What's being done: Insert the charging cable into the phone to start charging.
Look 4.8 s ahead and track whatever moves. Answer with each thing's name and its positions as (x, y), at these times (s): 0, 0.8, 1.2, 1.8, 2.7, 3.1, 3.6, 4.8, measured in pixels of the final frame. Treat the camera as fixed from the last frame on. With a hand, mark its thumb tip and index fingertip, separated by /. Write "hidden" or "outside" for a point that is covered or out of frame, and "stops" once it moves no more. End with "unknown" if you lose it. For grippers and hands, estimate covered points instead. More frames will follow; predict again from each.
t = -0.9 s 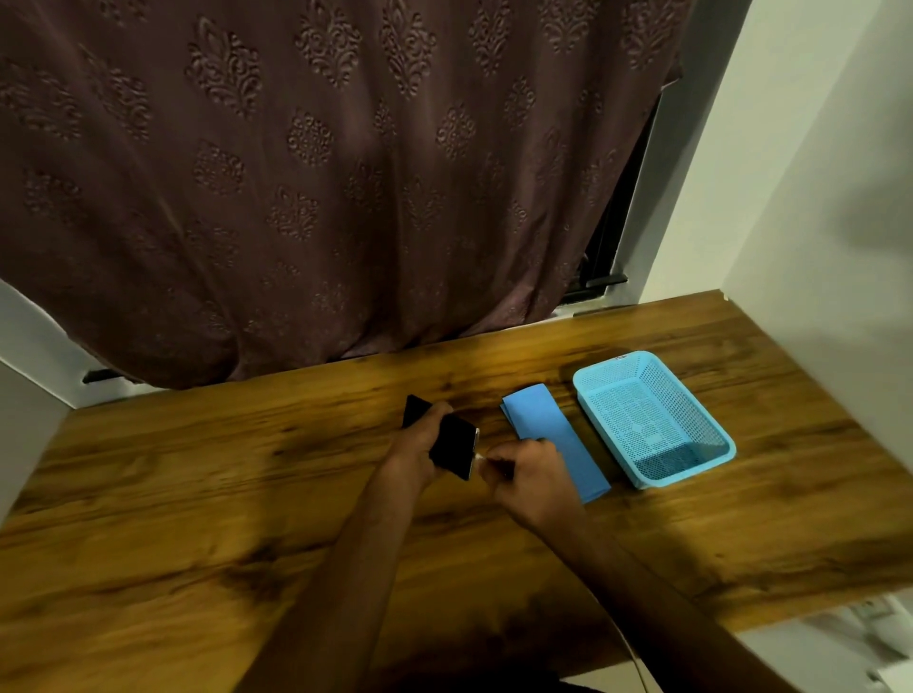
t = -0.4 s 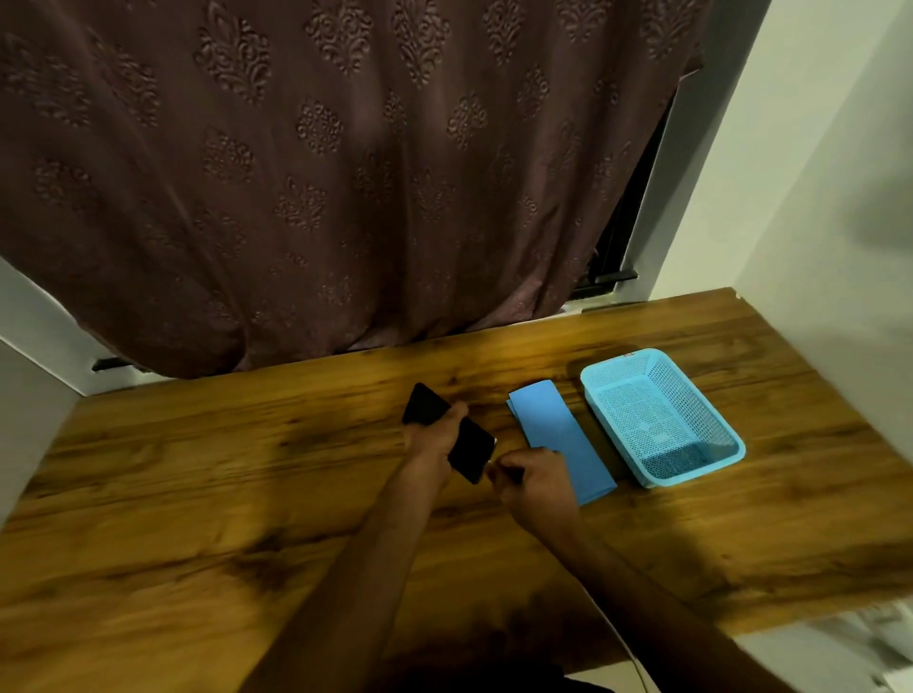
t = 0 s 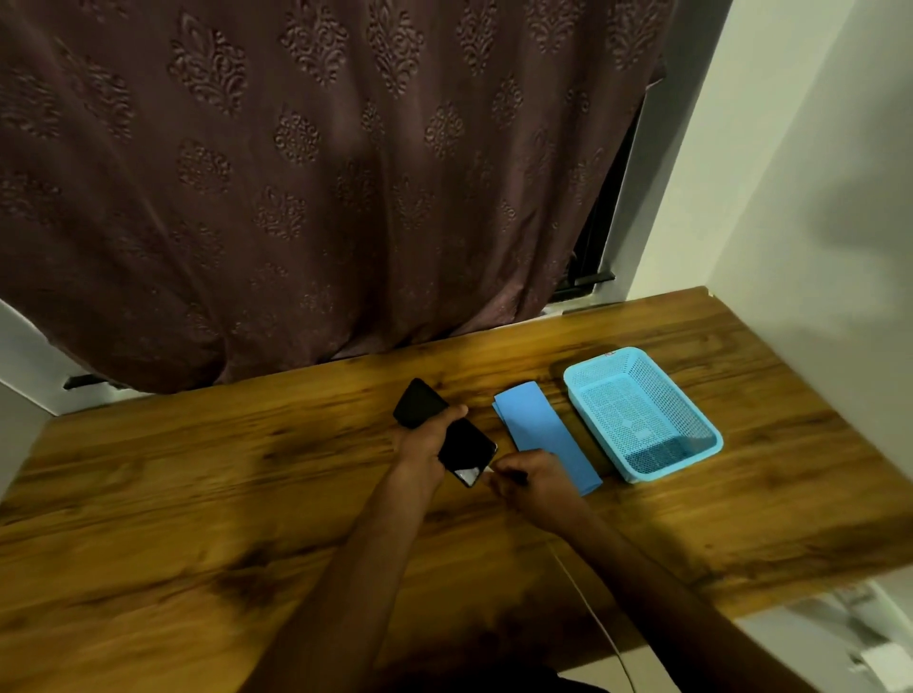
black smartphone: (445, 432) (523, 369) (720, 414) (766, 428) (771, 444) (784, 447) (849, 483) (834, 477)
white charging cable: (595, 614) (690, 608) outside outside outside outside outside outside
left hand: (475, 404)/(430, 414) (518, 374)/(522, 366) (719, 423)/(710, 410) (775, 428)/(760, 418) (780, 447)/(756, 437) (783, 444)/(754, 429) (820, 470)/(801, 432) outside
right hand: (487, 476)/(491, 486) (624, 505)/(624, 508) outside outside (906, 541)/outside (804, 484)/(849, 451) (872, 517)/outside outside

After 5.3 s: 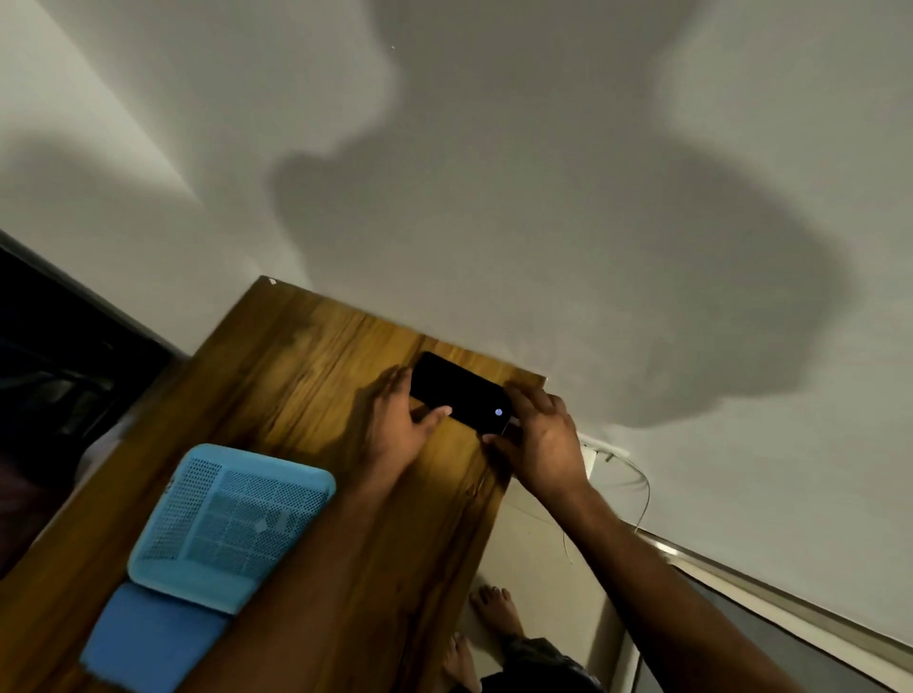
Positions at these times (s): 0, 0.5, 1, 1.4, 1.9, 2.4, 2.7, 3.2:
white charging cable: (641, 473) (599, 460) (542, 495) stops
light blue plastic basket: (231, 526) (231, 526) (231, 526) (225, 547) (205, 536) (209, 546) hidden hidden
left hand: (445, 405)/(408, 367) (443, 406)/(402, 378) (234, 504)/(213, 481) (189, 583)/(131, 581) (180, 572)/(117, 574) (547, 564)/(546, 510) (574, 546)/(575, 492) (578, 512)/(583, 470)
right hand: (487, 441)/(506, 394) (485, 434)/(504, 394) (308, 487)/(315, 432) (295, 492)/(290, 476) (265, 485)/(281, 448) (583, 526)/(591, 502) (608, 520)/(622, 481) (599, 505)/(603, 460)

